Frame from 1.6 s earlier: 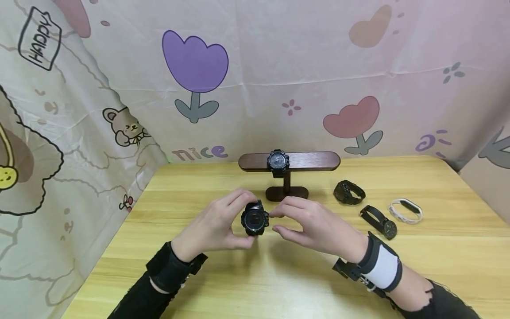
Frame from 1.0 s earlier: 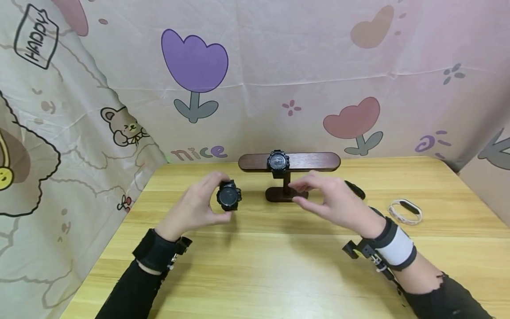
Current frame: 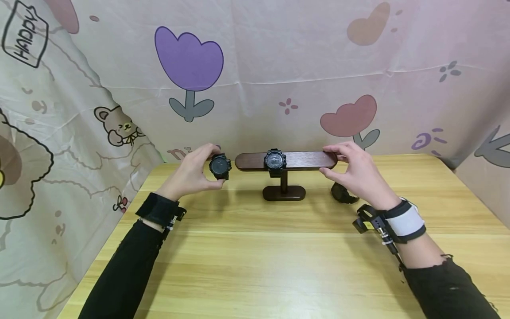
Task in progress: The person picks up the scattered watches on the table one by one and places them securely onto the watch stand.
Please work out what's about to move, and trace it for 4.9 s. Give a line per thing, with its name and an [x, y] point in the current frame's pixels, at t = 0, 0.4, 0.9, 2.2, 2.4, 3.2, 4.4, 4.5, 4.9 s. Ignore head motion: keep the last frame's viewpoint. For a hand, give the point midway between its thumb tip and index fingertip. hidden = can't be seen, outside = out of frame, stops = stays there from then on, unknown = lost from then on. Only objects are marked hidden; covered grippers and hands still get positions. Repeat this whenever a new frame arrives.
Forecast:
black sports watch: [219, 166] [227, 163] [239, 161] [252, 161] stops
left hand: [224, 169] [233, 168] [245, 165] [257, 165] [258, 165] [258, 165] [263, 181] [271, 190] [291, 211]
right hand: [329, 161] [329, 161] [329, 161] [329, 160] [329, 160] [331, 160] [343, 170] [344, 171] [346, 182]

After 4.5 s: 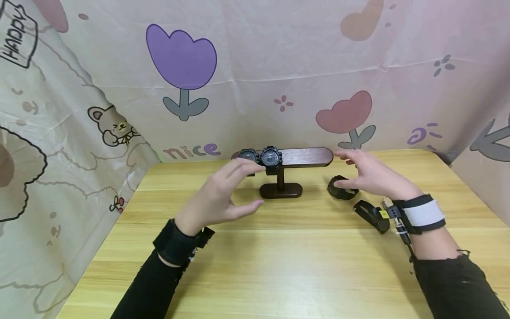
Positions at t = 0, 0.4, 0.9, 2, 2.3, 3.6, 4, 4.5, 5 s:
black sports watch: [340, 188] [340, 188] [340, 186] [345, 179] [357, 168] [349, 157] stops
left hand: [267, 188] [287, 208] [292, 217] [293, 220] [293, 220] [290, 210] [289, 209] [273, 194] [240, 169]
right hand: [340, 168] [343, 179] [343, 187] [348, 181] [359, 170] [352, 160] stops

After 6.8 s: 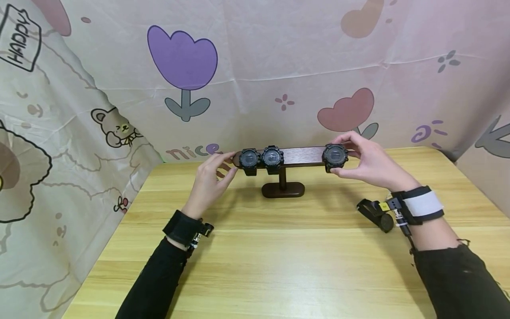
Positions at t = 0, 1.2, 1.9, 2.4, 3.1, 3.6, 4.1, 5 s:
black sports watch: [335, 156] [308, 156] [297, 156] stops
right hand: [339, 159] [312, 159] [302, 160] [300, 160] [298, 159] [297, 160] [300, 160] [320, 162]

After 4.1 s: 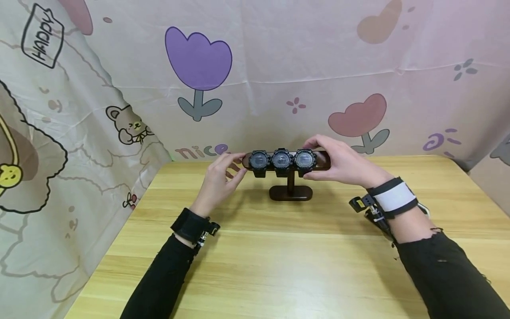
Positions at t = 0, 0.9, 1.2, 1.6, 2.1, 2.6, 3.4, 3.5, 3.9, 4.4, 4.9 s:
left hand: [248, 163] [246, 160] [249, 160] [257, 165] [274, 179] [290, 195] [293, 197] stops
right hand: [310, 163] [330, 166] [344, 169] [366, 172] [396, 183] [422, 198] [423, 207] [423, 207] [422, 208] [417, 209] [416, 210]

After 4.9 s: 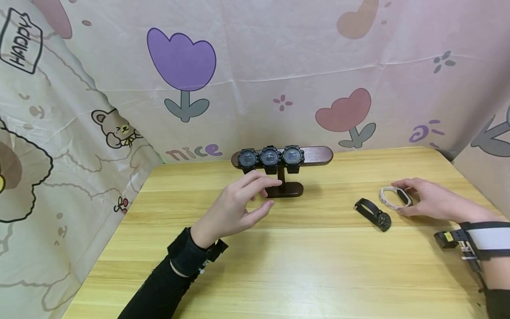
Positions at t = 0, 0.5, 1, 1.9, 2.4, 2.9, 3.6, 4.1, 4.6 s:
white fitness band: [395, 198] [394, 196] [392, 186] [365, 178] [339, 176] [306, 176] [283, 183] [282, 187] [280, 191]
right hand: [403, 201] [402, 199] [400, 189] [374, 180] [347, 179] [313, 178] [291, 185] [290, 189] [287, 193]

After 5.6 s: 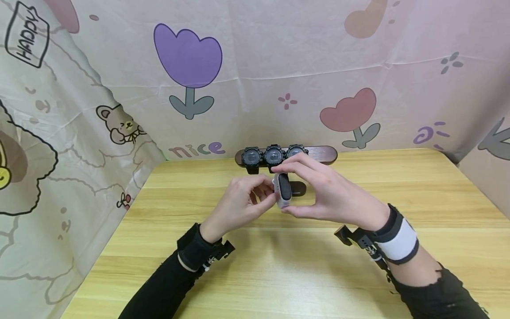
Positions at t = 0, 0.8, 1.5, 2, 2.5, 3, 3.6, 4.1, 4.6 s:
white fitness band: [283, 190] [285, 192] [301, 176] [309, 168] [321, 159] [333, 152] [345, 147] [341, 151] [337, 153]
left hand: [280, 197] [285, 200] [267, 181] [248, 167] [236, 160] [239, 161] stops
right hand: [284, 191] [289, 197] [305, 180] [314, 172] [326, 164] [340, 156] [350, 151] [345, 156] [342, 156]

